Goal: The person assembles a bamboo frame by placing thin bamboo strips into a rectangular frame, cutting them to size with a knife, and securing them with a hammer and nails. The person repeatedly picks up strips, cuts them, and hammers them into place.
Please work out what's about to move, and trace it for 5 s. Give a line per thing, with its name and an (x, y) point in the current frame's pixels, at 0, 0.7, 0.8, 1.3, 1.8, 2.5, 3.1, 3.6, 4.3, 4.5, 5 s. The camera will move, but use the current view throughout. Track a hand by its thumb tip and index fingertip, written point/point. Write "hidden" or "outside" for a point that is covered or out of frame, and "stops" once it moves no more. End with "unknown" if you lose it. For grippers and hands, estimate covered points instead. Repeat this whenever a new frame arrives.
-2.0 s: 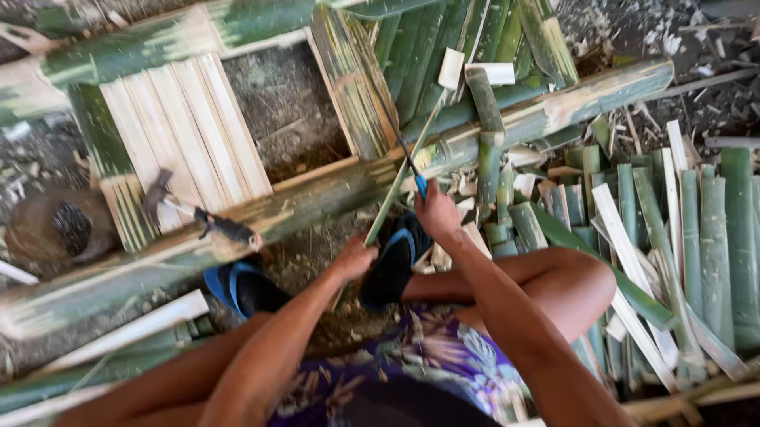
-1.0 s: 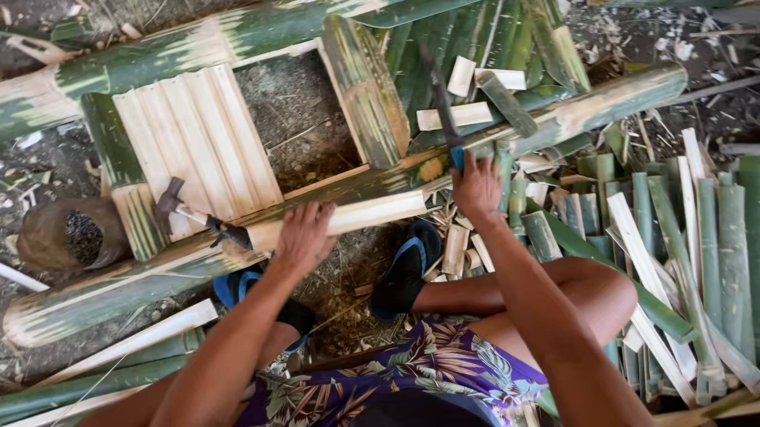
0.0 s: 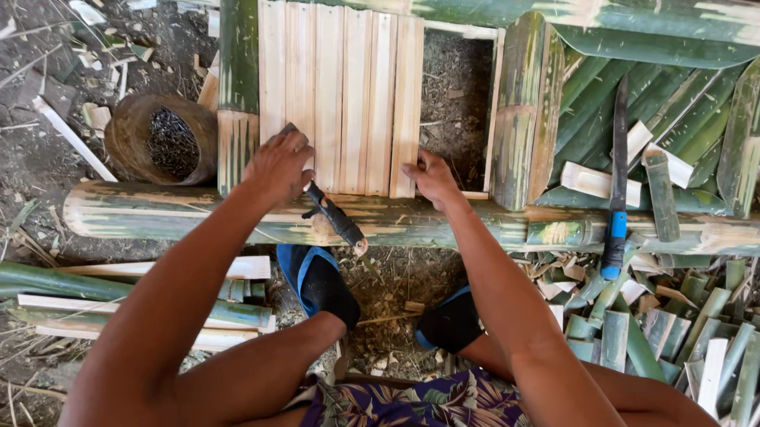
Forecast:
knife with blue handle: (619, 184) (619, 184) (619, 184) (619, 184) (588, 210) (579, 237) (552, 207) (547, 203) (639, 188) stops
pale bamboo strip: (406, 109) (410, 109) (410, 109) (430, 209) (459, 219) (461, 234) (466, 238) (466, 241) (421, 193) (417, 117) (419, 116)
left hand: (311, 179)/(309, 159) (317, 174)/(318, 162) (318, 171)/(318, 160) (465, 218)/(483, 196) (501, 218)/(522, 210) (492, 231)/(516, 219) (498, 234)/(521, 218) (504, 233)/(522, 222) (429, 168)/(449, 159) (378, 175)/(395, 155) (365, 187)/(365, 176)
right hand: (404, 168)/(417, 154) (407, 164)/(410, 159) (405, 161)/(409, 155) (565, 205)/(561, 193) (584, 272)/(604, 259) (583, 283)/(599, 277) (565, 277)/(581, 272) (555, 271)/(569, 266) (431, 200)/(439, 180) (417, 172)/(421, 161) (418, 171)/(432, 152)

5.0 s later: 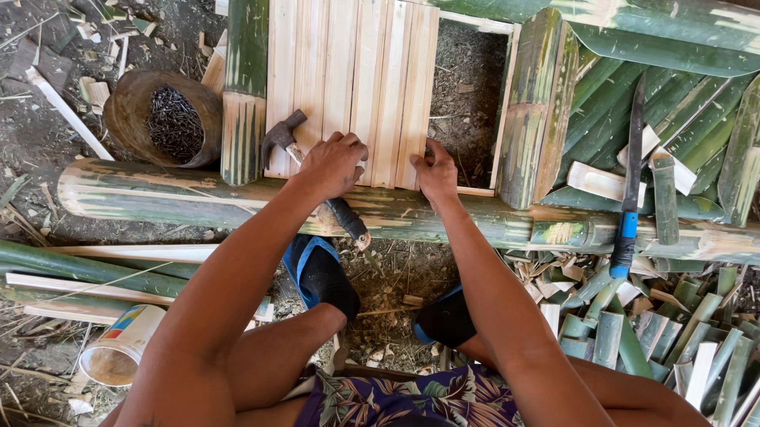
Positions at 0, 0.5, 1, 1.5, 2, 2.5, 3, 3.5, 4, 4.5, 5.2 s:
claw hammer: (313, 178) (313, 178) (307, 174) (298, 172) (326, 173) (319, 171) (373, 175) (461, 221) (441, 219) (457, 225) (434, 218)
left hand: (358, 170)/(358, 159) (299, 152)/(299, 141) (177, 117)/(173, 109) (190, 121)/(195, 130) (190, 143)/(193, 137) (198, 142)/(198, 142) (190, 96)/(187, 85) (412, 172)/(414, 166) (406, 181)/(408, 174) (387, 166)/(423, 150) (388, 166)/(417, 135)
right hand: (413, 156)/(428, 137) (407, 159)/(418, 142) (296, 190)/(310, 171) (294, 188)/(307, 170) (315, 186)/(318, 179) (313, 189)/(320, 180) (366, 180)/(359, 171) (463, 244)/(468, 238) (446, 247)/(453, 232) (453, 247)/(466, 226) (435, 239)/(448, 232)

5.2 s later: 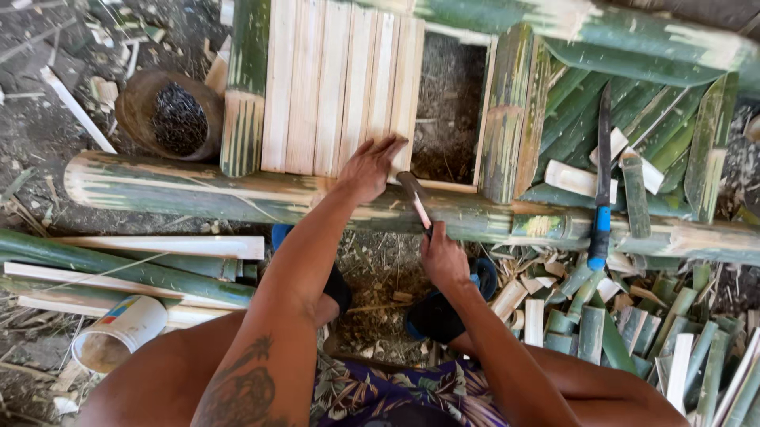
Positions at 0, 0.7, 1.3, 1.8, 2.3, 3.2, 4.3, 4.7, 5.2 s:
claw hammer: (423, 216) (305, 166) (313, 166) (421, 130) (451, 77) (445, 74) (368, 154) (348, 177) (348, 177)
left hand: (379, 166)/(406, 137) (188, 137)/(188, 134) (176, 118)/(170, 112) (367, 64)/(371, 60) (410, 40)/(408, 35) (423, 93)/(394, 48) (283, 115)/(282, 98) (109, 216)/(112, 222) (149, 280)/(92, 287)
right hand: (424, 235)/(437, 229) (301, 182)/(311, 185) (307, 183)/(314, 186) (419, 141)/(415, 146) (449, 89)/(452, 90) (450, 98)/(451, 103) (371, 176)/(379, 154) (274, 247)/(268, 235) (255, 262)/(253, 251)

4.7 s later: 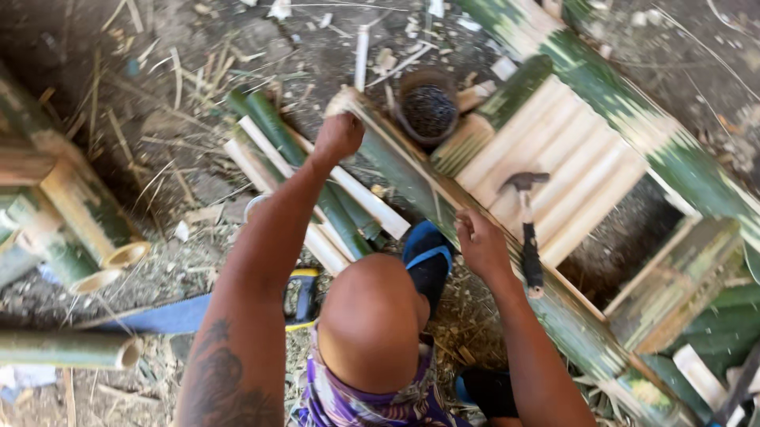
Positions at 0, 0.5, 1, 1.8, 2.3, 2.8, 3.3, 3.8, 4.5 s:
long pale bamboo strip: hidden (340, 174) (340, 174) (325, 119) (561, 148) (603, 287) (599, 256) stops
left hand: (360, 121)/(355, 126) (331, 178)/(301, 154) (322, 165)/(290, 154) (323, 121)/(315, 116) (556, 153)/(565, 121) (608, 274)/(607, 264) (564, 220)/(591, 222) (575, 253)/(612, 272) (574, 270)/(598, 276)
right hand: (458, 225)/(460, 214) (428, 225)/(429, 216) (421, 227)/(421, 219) (463, 225)/(461, 215) (586, 267)/(608, 248) (611, 302)/(610, 296) (601, 274)/(604, 271) (597, 271)/(597, 271) (612, 281)/(610, 275)

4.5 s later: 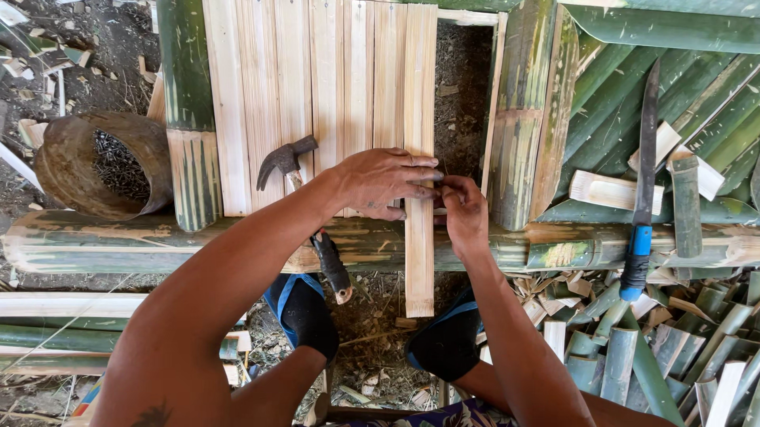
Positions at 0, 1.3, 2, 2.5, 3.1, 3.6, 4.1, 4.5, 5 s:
knife with blue handle: (644, 192) (629, 196) (528, 234) (525, 227) (566, 216) (573, 207) (542, 204) (620, 195) (643, 213)
long pale bamboo strip: (419, 160) (438, 183) (466, 271) (482, 286) (514, 281) (519, 279) (501, 286) (460, 262) (426, 134)
left hand: (401, 216)/(429, 196) (467, 246)/(464, 204) (539, 284)/(506, 241) (457, 310)/(454, 266) (474, 338)/(483, 306) (483, 335)/(498, 316) (474, 330)/(484, 312) (453, 272)/(446, 244) (388, 227)/(384, 200)
right hand: (446, 189)/(442, 180) (623, 272)/(647, 263) (548, 328)/(564, 310) (542, 320)/(557, 318) (565, 306)/(582, 299) (574, 303)/(594, 293) (548, 289)/(562, 286) (610, 301)/(650, 291) (429, 195)/(433, 183)

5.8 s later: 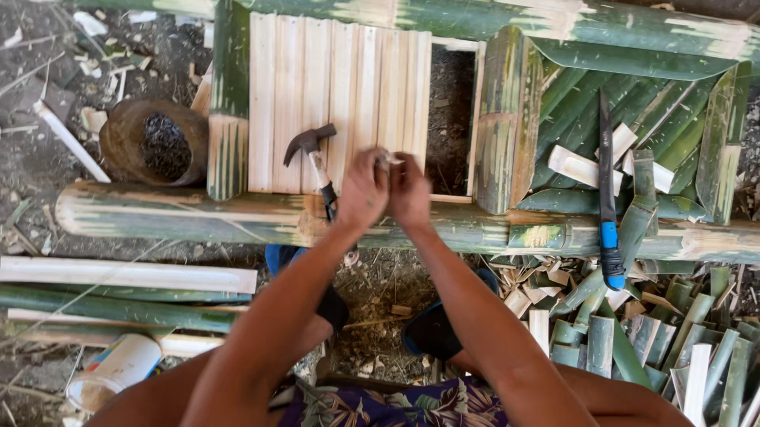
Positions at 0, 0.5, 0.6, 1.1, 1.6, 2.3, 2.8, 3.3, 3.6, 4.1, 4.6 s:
claw hammer: (325, 186) (294, 195) (283, 195) (288, 193) (394, 189) (452, 245) (436, 238) (455, 243) (435, 227) (282, 188) (286, 186)
left hand: (380, 158)/(383, 152) (157, 155)/(158, 152) (168, 160)/(172, 162) (176, 151)/(178, 156) (237, 142)/(251, 131) (405, 201)/(409, 193) (401, 186)/(422, 166) (384, 180)/(420, 159) (377, 186)/(400, 163) (169, 170)/(169, 170) (193, 171)/(193, 169)
right hand: (394, 165)/(394, 156) (295, 201)/(307, 182) (287, 202)/(298, 180) (294, 199)/(304, 181) (405, 191)/(396, 183) (453, 259)/(457, 247) (439, 254)/(447, 254) (449, 253)/(456, 240) (431, 237)/(442, 235) (288, 197)/(296, 207) (294, 199)/(301, 205)

